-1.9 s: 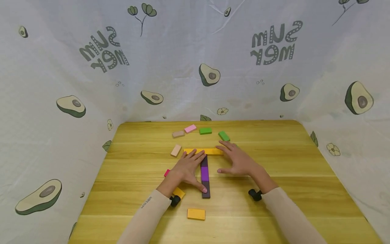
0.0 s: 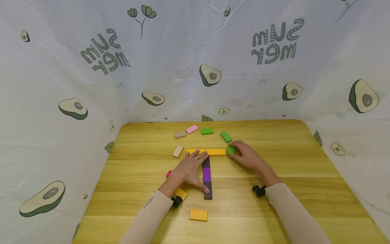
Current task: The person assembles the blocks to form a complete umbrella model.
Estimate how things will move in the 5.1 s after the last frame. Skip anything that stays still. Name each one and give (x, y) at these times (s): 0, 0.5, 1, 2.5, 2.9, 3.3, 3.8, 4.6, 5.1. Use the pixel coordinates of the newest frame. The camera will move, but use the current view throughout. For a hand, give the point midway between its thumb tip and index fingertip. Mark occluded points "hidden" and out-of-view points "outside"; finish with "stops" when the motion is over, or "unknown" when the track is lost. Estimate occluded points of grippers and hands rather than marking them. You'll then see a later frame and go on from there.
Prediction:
right hand: (237, 150) (235, 149) (236, 150) (236, 148) (235, 141) (234, 137) (233, 136) stops

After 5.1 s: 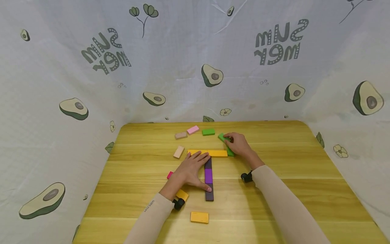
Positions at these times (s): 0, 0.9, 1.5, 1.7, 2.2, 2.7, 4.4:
right hand: (232, 139) (232, 139) (231, 137) (229, 135) (223, 135) (219, 134) (223, 135)

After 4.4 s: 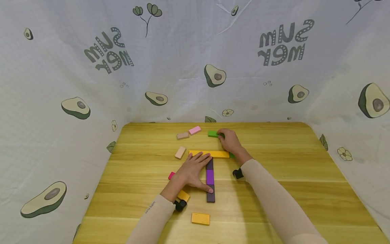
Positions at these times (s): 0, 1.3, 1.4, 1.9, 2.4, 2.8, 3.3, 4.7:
right hand: (225, 135) (229, 145) stops

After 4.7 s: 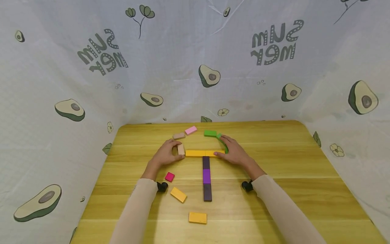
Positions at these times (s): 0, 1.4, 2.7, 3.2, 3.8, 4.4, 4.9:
tan wooden block: (179, 136) (179, 136) (179, 136) (179, 136) (181, 138) (186, 138) (186, 139)
left hand: (190, 151) (191, 151) (184, 137) (185, 136) (186, 139) (191, 140) (191, 139)

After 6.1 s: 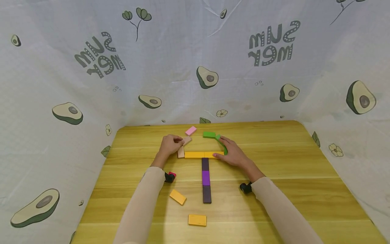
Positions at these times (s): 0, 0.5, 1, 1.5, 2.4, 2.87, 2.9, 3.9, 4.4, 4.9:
left hand: (190, 141) (190, 138) (194, 131) (197, 133) (201, 135) (201, 135) (201, 135) (192, 138) (190, 144) (195, 160)

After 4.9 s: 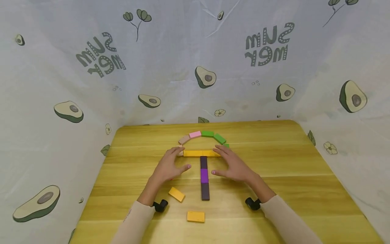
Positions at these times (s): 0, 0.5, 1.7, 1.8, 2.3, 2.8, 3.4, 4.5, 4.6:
yellow rectangular block: (196, 217) (196, 217) (196, 217) (196, 217) (196, 216) (195, 214) (195, 208) (199, 206) (199, 206)
left hand: (194, 158) (200, 172) (206, 197) (207, 202) (210, 220) (207, 218) (207, 211) (211, 209) (211, 209)
right hand: (220, 161) (212, 176) (210, 180) stops

